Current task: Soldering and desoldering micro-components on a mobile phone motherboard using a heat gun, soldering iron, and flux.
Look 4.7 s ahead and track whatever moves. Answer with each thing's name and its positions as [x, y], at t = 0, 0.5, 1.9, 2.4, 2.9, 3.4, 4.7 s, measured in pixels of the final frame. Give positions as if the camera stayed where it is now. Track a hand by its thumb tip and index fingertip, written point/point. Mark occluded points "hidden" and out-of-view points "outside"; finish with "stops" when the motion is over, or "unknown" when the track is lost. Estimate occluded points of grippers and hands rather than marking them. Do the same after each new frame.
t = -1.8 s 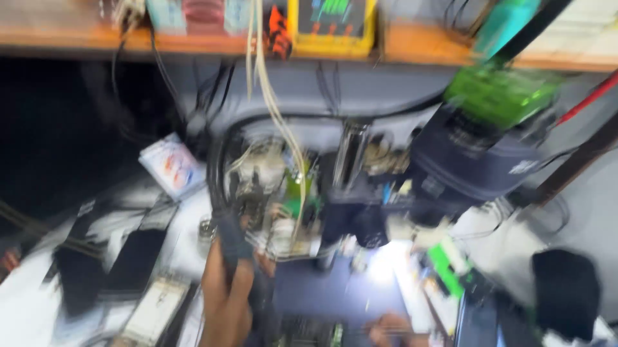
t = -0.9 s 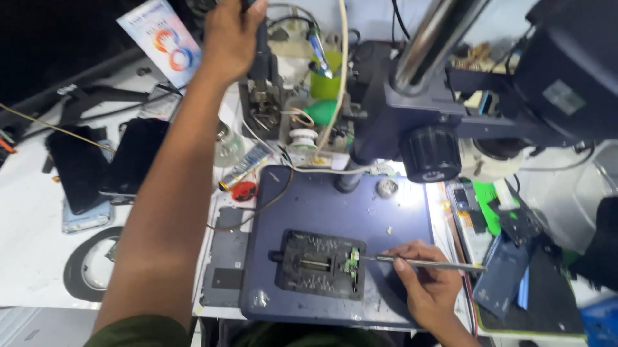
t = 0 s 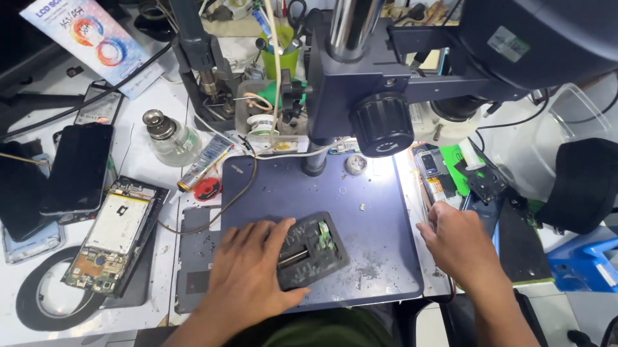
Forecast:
black PCB holder with small green board: [307, 253] [326, 254] [333, 264] [336, 264] [334, 263] [333, 272] [328, 275]
flux syringe: [470, 154] [470, 154] [470, 154] [470, 154] [490, 150] [373, 209] [355, 228]
left hand: [306, 294]/[290, 223] [341, 308]/[301, 251] [317, 321]/[310, 210] [321, 318]/[313, 214] [318, 320]/[315, 218] [326, 332]/[309, 218] [323, 335]/[308, 222]
right hand: [419, 223]/[436, 231] [335, 305]/[357, 247] [323, 319]/[358, 247] [372, 256]/[380, 221] [481, 158]/[504, 153] [384, 203]/[392, 201] [369, 224]/[370, 227]

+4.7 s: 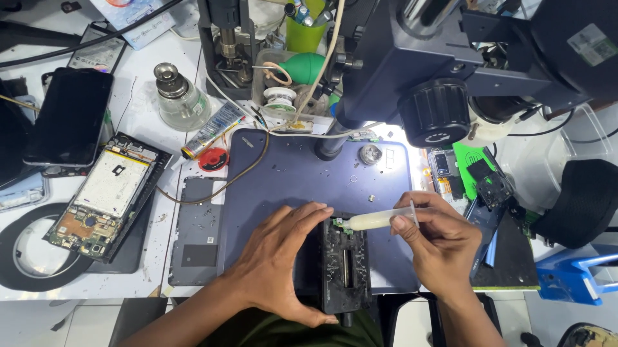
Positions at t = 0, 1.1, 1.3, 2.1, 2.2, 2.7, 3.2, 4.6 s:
black PCB holder with small green board: [346, 264] [345, 264] [345, 264] [344, 265] [344, 265] [345, 264] [346, 264] [340, 246]
flux syringe: [380, 220] [384, 217] [385, 220] [374, 221] [374, 222] [391, 216] [369, 225] [420, 183]
left hand: [331, 323]/[327, 208] [331, 322]/[331, 216] [330, 323]/[333, 217] [331, 323]/[331, 216] [331, 324]/[330, 216] [328, 324]/[329, 216] [330, 323]/[326, 212] [327, 299]/[320, 201]
right hand: [391, 217]/[391, 221] [396, 217]/[394, 221] [399, 217]/[395, 223] [383, 224]/[384, 220] [382, 224]/[383, 220] [396, 222]/[400, 215] [378, 231]/[381, 225] [417, 199]/[439, 194]

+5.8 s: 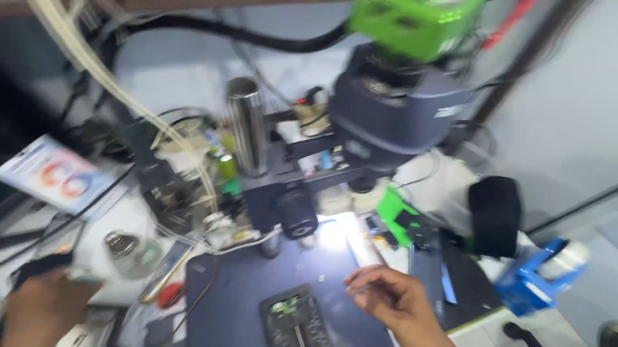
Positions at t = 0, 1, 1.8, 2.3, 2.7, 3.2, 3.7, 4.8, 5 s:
black PCB holder with small green board: [295, 323] [295, 323] [295, 323] [295, 323] [295, 323] [295, 323] [295, 323] [294, 336] [283, 332]
green-handled soldering iron: hidden hidden [409, 236] [425, 217] [441, 208] [456, 233] [424, 246] [362, 280] [362, 278]
black phone mid-frame: [415, 228] [415, 228] [416, 293] [410, 292] [419, 297] [419, 289] [405, 239] [397, 245] [397, 245]
left hand: [90, 305]/[97, 278] [206, 302]/[196, 290] [255, 323]/[246, 315] [374, 298]/[375, 302] [401, 269]/[409, 277] [411, 258]/[404, 264] [362, 235]/[375, 234] outside/[260, 297] outside/[243, 296]
right hand: [355, 298]/[353, 293] [413, 149]/[423, 152] [410, 215]/[404, 232] [421, 187]/[417, 212] [432, 177]/[433, 202] [452, 201]/[447, 223] [444, 228]/[425, 235] [353, 274]/[352, 273] [353, 272]/[352, 272]

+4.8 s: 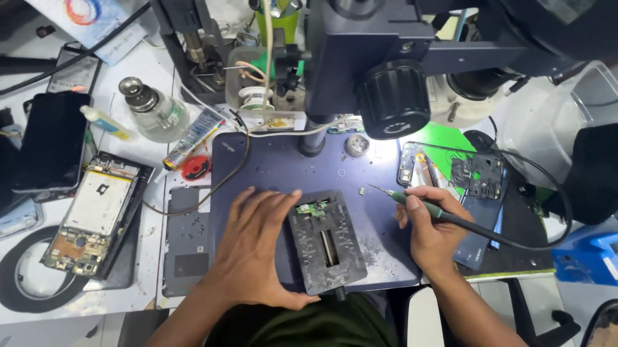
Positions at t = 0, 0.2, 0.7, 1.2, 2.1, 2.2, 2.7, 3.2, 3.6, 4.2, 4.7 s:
black PCB holder with small green board: [326, 242] [313, 234] [335, 239] stops
green-handled soldering iron: [420, 204] [422, 203] [423, 185] [426, 189] [446, 190] [446, 193] [448, 193] [419, 191] [409, 188] stops
small round solder paste tin: [356, 146] [356, 146] [356, 146] [370, 157] hidden hidden hidden [299, 172] [282, 175] stops
left hand: [316, 301]/[297, 193] [314, 296]/[277, 187] [345, 251]/[302, 192] [355, 171]/[363, 156] [349, 179]/[360, 173] [354, 180]/[363, 170] [363, 190]/[370, 172] [310, 185]/[306, 156] [291, 183]/[281, 162] [287, 180]/[277, 171] [288, 180]/[279, 174]
right hand: [412, 195]/[408, 193] [413, 193]/[409, 192] [424, 183]/[414, 168] [431, 191]/[425, 175] [446, 186]/[436, 173] [446, 186]/[436, 173] [449, 185]/[438, 171] [399, 178]/[397, 176] [392, 177]/[391, 174] stops

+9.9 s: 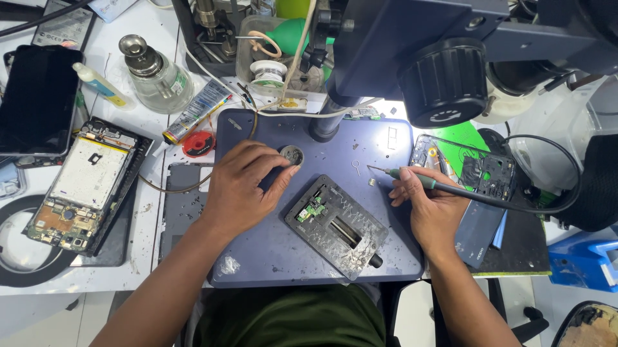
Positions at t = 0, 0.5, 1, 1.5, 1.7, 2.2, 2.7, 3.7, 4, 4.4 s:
green-handled soldering iron: [416, 179] [416, 179] [402, 210] [373, 232] [371, 239] [368, 249] stops
left hand: [294, 165]/[289, 165] [293, 165]/[289, 164] [293, 223]/[296, 199] [323, 257]/[307, 212] stops
right hand: [403, 169]/[403, 167] [403, 168]/[403, 166] [379, 209]/[378, 199] [359, 231]/[358, 220] [353, 239]/[358, 227] [352, 246]/[356, 235] stops

